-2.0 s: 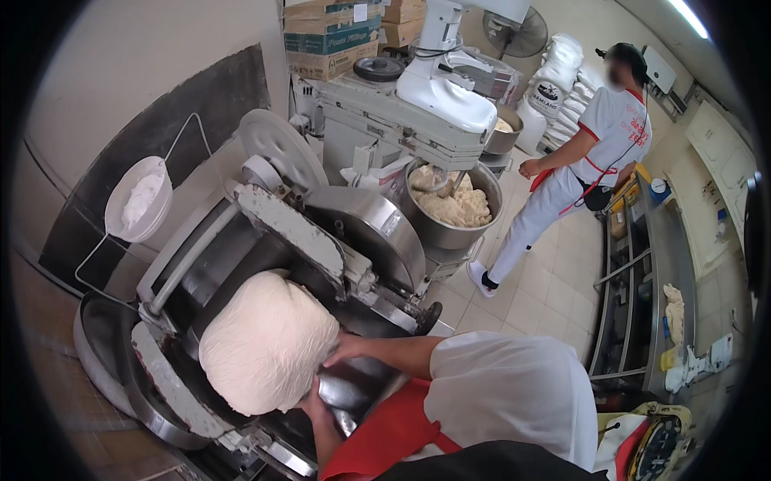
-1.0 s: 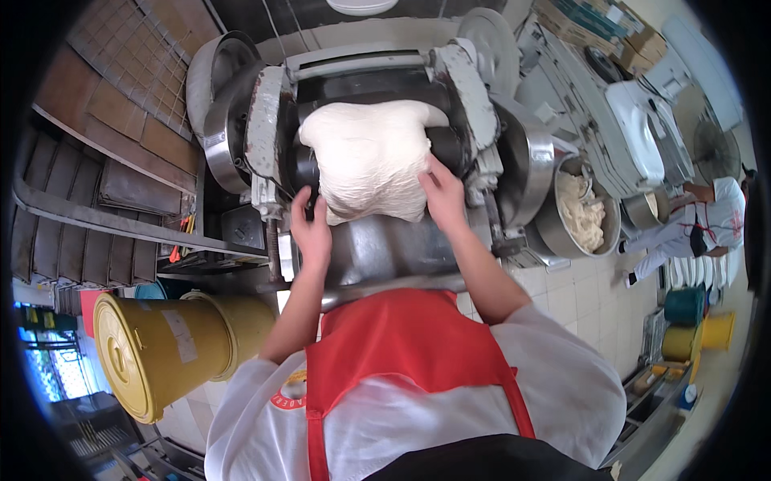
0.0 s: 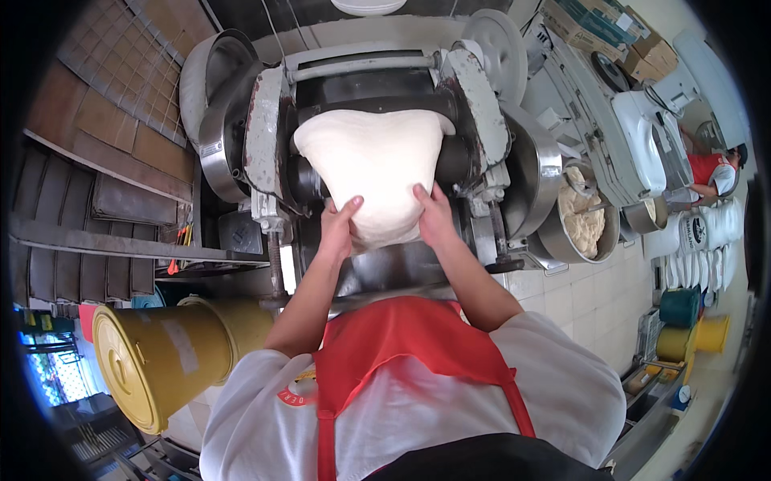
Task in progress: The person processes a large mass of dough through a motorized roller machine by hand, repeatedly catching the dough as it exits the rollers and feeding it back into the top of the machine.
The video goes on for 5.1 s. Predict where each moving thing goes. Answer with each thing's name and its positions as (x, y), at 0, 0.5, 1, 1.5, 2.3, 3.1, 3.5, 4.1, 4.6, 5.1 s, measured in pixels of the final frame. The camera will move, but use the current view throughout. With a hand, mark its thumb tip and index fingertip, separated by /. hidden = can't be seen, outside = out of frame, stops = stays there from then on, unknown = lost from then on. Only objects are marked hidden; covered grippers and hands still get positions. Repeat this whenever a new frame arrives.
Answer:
left hand: (358, 199)/(355, 193) (370, 247)/(340, 239) (374, 239)/(379, 215) (349, 183)/(352, 175) (374, 240)/(380, 214) (335, 214)/(318, 194) (380, 228)/(361, 211) (370, 203)/(368, 192) (360, 245)/(331, 238) (377, 238)/(378, 219)
right hand: (415, 186)/(415, 174) (408, 237)/(430, 222) (399, 229)/(393, 211) (425, 177)/(418, 167) (403, 243)/(395, 225) (442, 178)/(437, 175) (397, 230)/(413, 210) (413, 188)/(407, 183) (426, 215)/(430, 213) (398, 234)/(389, 215)

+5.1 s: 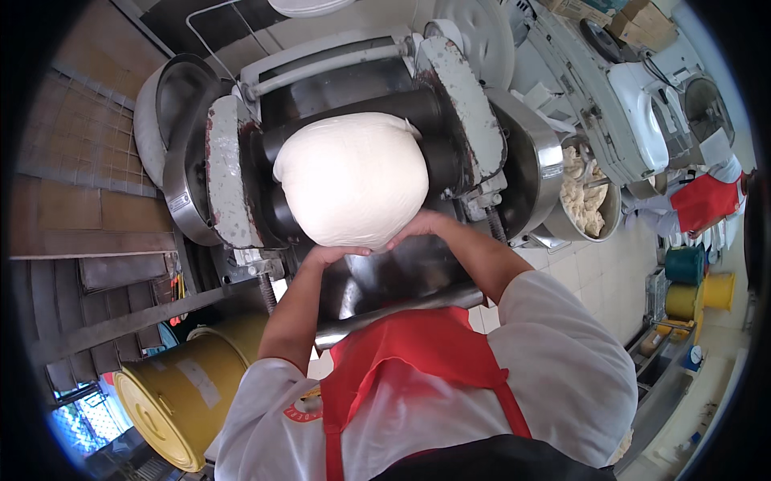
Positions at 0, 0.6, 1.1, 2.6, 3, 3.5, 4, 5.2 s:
left hand: (368, 252)/(367, 229) (318, 223)/(299, 208) (375, 239)/(357, 223) (378, 238)/(365, 215) (351, 231)/(345, 213) (338, 262)/(314, 255) (370, 249)/(368, 213) (374, 244)/(358, 224)
right hand: (390, 247)/(378, 224) (410, 197)/(414, 181) (386, 237)/(401, 207) (387, 239)/(384, 212) (385, 219)/(387, 198) (417, 230)/(424, 220) (394, 246)/(383, 223) (382, 240)/(402, 206)

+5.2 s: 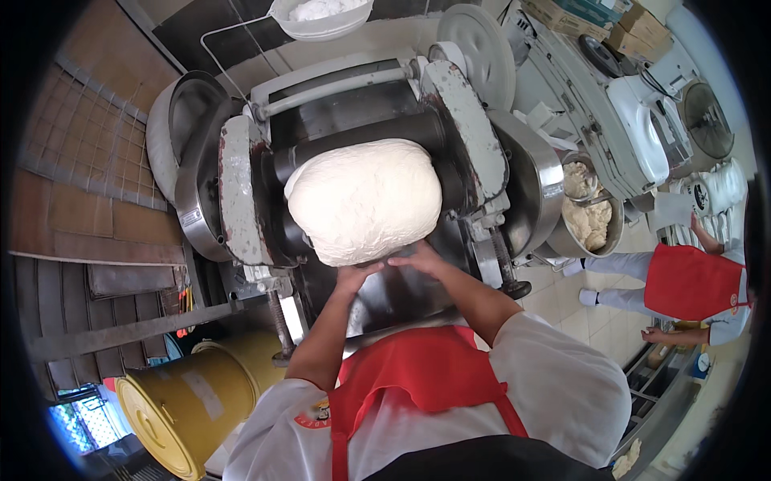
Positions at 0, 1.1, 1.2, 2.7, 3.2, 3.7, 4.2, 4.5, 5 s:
left hand: (382, 264)/(366, 245) (380, 292)/(357, 281) (382, 288)/(359, 276) (390, 264)/(370, 248) (362, 253)/(357, 235) (356, 282)/(333, 276) (378, 265)/(371, 237) (368, 253)/(358, 237) (348, 279)/(329, 271)
right hand: (390, 261)/(409, 227) (411, 262)/(426, 246) (409, 263)/(425, 244) (401, 253)/(409, 228) (400, 233)/(401, 215) (430, 253)/(432, 242) (393, 259)/(388, 231) (397, 233)/(404, 215) (427, 249)/(430, 240)

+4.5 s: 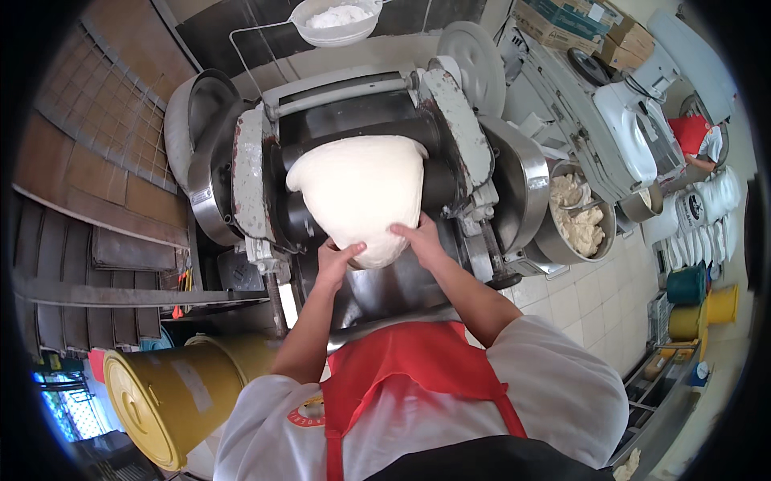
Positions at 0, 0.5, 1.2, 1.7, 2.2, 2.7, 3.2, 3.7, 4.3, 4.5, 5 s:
large mass of white dough: (364, 195) (367, 200) (370, 196) (371, 200) (369, 199) (370, 194) (365, 200) (365, 201) (360, 205) (365, 205) (349, 203)
left hand: (363, 245)/(354, 233) (343, 274)/(324, 266) (378, 254)/(370, 233) (334, 237)/(323, 225) (382, 261)/(362, 243) (376, 247)/(353, 232) (342, 270)/(322, 260) (379, 262)/(370, 242) (343, 224)/(333, 219) (327, 251)/(314, 242) (364, 262)/(351, 247)
right hand: (390, 227)/(398, 212) (419, 245)/(422, 238) (401, 252)/(398, 224) (425, 205)/(427, 193) (391, 256)/(402, 231) (397, 239)/(395, 224) (433, 221)/(432, 217) (391, 263)/(385, 242) (391, 210)/(395, 203) (427, 225)/(424, 219) (383, 263)/(385, 232)

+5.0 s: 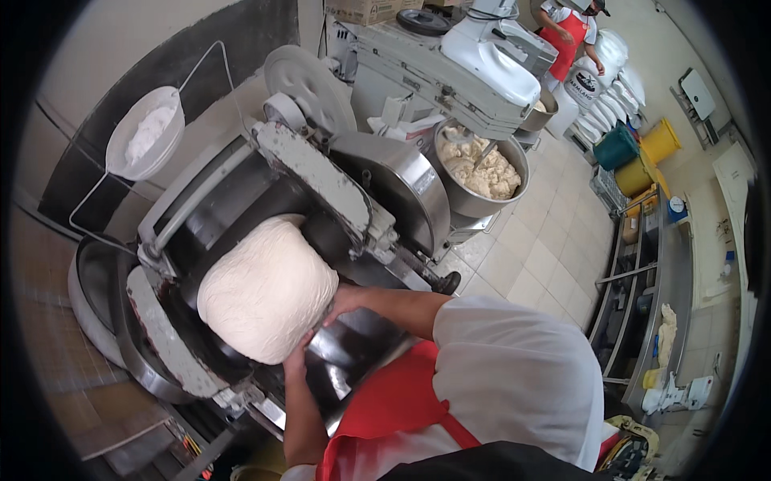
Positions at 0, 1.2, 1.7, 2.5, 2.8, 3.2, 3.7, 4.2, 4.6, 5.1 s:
large mass of white dough: (265, 291) (260, 295) (263, 291) (259, 290) (262, 291) (273, 285) (276, 273) (284, 265) (276, 293) (263, 285)
left hand: (312, 335)/(293, 325) (319, 338)/(294, 346) (284, 347)/(271, 326) (317, 346)/(297, 346) (305, 341)/(284, 323) (268, 333)/(262, 322) (322, 364)/(311, 364) (322, 332)/(305, 306) (277, 320)/(265, 313) (319, 353)/(304, 361)
right hand: (327, 329)/(312, 297) (329, 325)/(335, 286) (304, 316)/(303, 288) (330, 321)/(338, 283) (324, 330)/(299, 310) (300, 293)/(300, 281) (352, 298)/(353, 280) (346, 301)/(326, 289) (311, 272)/(303, 263) (345, 308)/(353, 279)

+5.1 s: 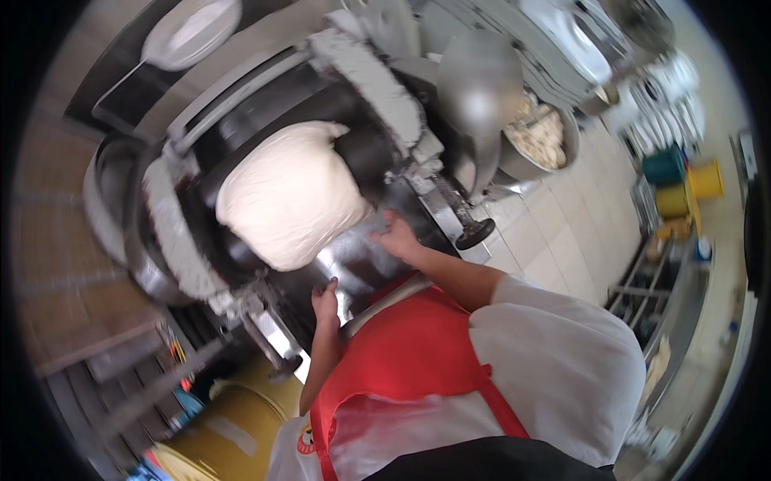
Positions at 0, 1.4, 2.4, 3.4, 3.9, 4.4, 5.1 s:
large mass of white dough: (292, 196) (299, 192) (313, 208) (298, 199) (297, 199) (316, 188) (308, 199)
left hand: (332, 276)/(314, 282) (331, 281)/(313, 281) (265, 255)/(249, 244) (297, 245)/(286, 234) (315, 280)/(304, 275) (344, 252)/(332, 228) (264, 258)/(250, 247)
right hand: (370, 235)/(384, 207) (367, 236)/(378, 215) (337, 187)/(340, 176) (328, 231)/(328, 207) (367, 213)/(370, 203) (359, 244)/(343, 223) (342, 202)/(342, 190)

